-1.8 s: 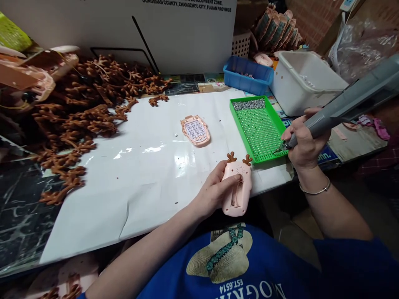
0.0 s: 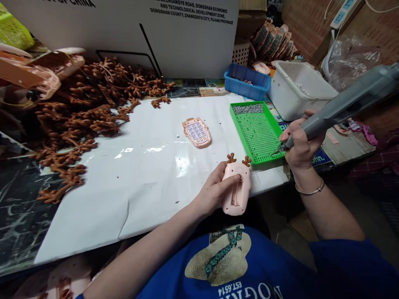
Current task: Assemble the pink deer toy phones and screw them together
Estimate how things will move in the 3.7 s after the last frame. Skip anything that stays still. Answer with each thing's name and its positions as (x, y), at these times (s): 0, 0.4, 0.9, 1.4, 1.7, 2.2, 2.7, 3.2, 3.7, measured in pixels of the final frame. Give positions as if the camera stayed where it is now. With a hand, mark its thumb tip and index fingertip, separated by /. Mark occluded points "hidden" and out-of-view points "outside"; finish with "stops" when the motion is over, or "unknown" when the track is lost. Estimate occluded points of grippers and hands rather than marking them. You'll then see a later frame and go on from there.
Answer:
pink deer toy phone with antlers: (237, 188) (237, 188) (237, 191) (234, 200) (242, 200) (229, 170) stops
grey electric screwdriver: (343, 105) (325, 125) (301, 115) (338, 96) (325, 103) (334, 107) (344, 106) (337, 139) hidden
left hand: (241, 175)/(237, 169) (242, 175)/(238, 170) (240, 176)/(239, 166) (241, 188)/(240, 184) (246, 203)/(251, 196) (235, 172)/(233, 162) (236, 171)/(235, 160) (234, 168)/(234, 156) (234, 167)/(232, 155)
right hand: (290, 125)/(305, 114) (290, 129)/(307, 101) (232, 155)/(243, 134) (279, 121)/(301, 86) (282, 128)/(292, 104) (292, 122)/(306, 107) (290, 126)/(304, 113) (294, 148)/(306, 115) unknown

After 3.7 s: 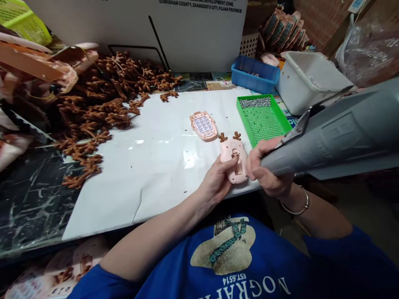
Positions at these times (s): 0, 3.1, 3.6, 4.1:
pink deer toy phone with antlers: (234, 160) (217, 168) (194, 177) (194, 187)
grey electric screwdriver: hidden (314, 108) (299, 106) (287, 105)
left hand: (241, 159)/(239, 147) (211, 160)/(226, 156) (190, 166)/(207, 168) (199, 173)/(208, 174)

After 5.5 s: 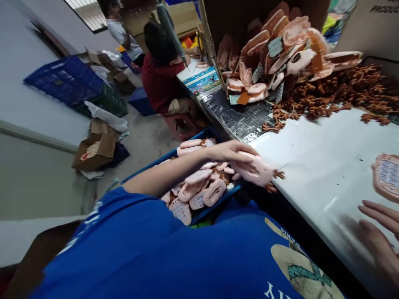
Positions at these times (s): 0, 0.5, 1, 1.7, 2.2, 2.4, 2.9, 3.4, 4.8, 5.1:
pink deer toy phone with antlers: (254, 169) (168, 164) hidden hidden hidden hidden hidden hidden hidden hidden
pink phone back shell: hidden hidden hidden (256, 83) (299, 93) (353, 106) (347, 185) (360, 195) (340, 196) (340, 196)
green circuit board: hidden hidden hidden hidden hidden (318, 147) (369, 226) (361, 223) (323, 184) (323, 184)
left hand: (254, 162)/(260, 159) (170, 160)/(173, 160) (183, 144)/(180, 144) (263, 87)/(258, 82) unknown

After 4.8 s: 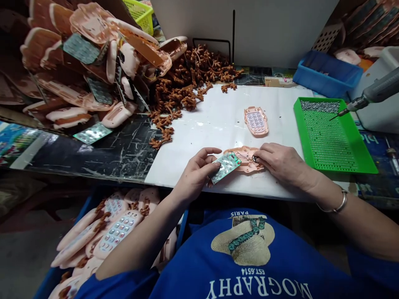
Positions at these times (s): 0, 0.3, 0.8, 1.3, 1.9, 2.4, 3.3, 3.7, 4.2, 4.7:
pink phone back shell: (246, 159) (246, 160) (238, 160) (247, 166) (252, 159) (253, 159) stops
green circuit board: (225, 167) (225, 167) (231, 167) (253, 144) (276, 149) (276, 152) (277, 157) (276, 153) (274, 174) (272, 174)
left hand: (223, 163)/(222, 153) (224, 162)/(223, 153) (233, 162)/(225, 141) (241, 153)/(236, 132) (256, 162)/(255, 161) (258, 162)/(255, 161) (256, 163)/(255, 163) (257, 165)/(253, 165) (255, 162)/(254, 166) (258, 167)/(257, 167)
right hand: (259, 158)/(258, 158) (258, 156)/(259, 164) (248, 174)/(238, 157) (255, 149)/(250, 148) (272, 155)/(271, 158) (272, 157)/(271, 160) (272, 160)/(268, 162) (272, 158)/(269, 157) (276, 172)/(267, 169) (274, 172)/(266, 169)

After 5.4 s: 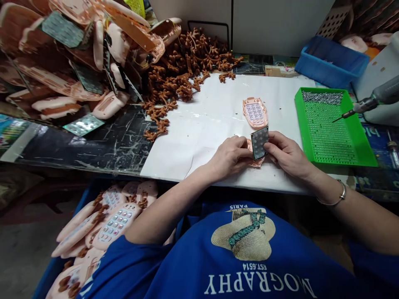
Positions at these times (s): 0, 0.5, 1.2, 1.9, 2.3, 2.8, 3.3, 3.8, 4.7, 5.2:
pink phone back shell: (250, 154) (250, 155) (250, 156) (252, 155) (251, 156) (243, 155) (245, 162) (244, 164) (245, 164) (250, 160)
green circuit board: (260, 142) (259, 142) (255, 143) (257, 142) (255, 142) (250, 144) (246, 156) (248, 163) stops
left hand: (256, 160)/(257, 158) (254, 159)/(256, 158) (255, 159)/(257, 158) (256, 160)/(259, 158) (255, 160)/(258, 158) (236, 158)/(236, 142) (239, 170)/(238, 145) (246, 175)/(235, 154) (248, 175)/(235, 156) (251, 177)/(251, 163)
right hand: (263, 145)/(257, 138) (261, 142)/(254, 135) (259, 143)/(251, 137) (260, 142)/(252, 135) (258, 142)/(250, 135) (254, 143)/(248, 138) (249, 150)/(245, 149) (251, 169)/(245, 157) (253, 169)/(246, 157) (249, 169)/(243, 158)

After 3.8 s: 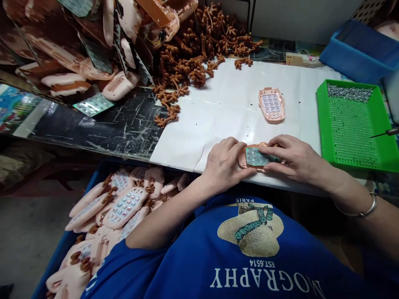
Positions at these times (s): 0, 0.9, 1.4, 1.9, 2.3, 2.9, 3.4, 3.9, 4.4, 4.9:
grey electric screwdriver: (394, 130) (394, 130) (394, 130) outside outside outside outside outside outside outside
pink phone back shell: (257, 158) (257, 158) (264, 154) (271, 157) (288, 162) (287, 162) (288, 162) stops
green circuit board: (261, 157) (259, 157) (262, 157) (268, 154) (286, 160) (285, 160) (286, 159) (289, 161) stops
left hand: (259, 170)/(247, 147) (260, 170)/(247, 149) (263, 172)/(264, 157) (263, 164)/(268, 159) (277, 169)/(284, 163) (276, 168)/(283, 165) (278, 169)/(285, 165) (282, 172)/(287, 167) (285, 170)/(283, 171) (286, 171)/(282, 172)

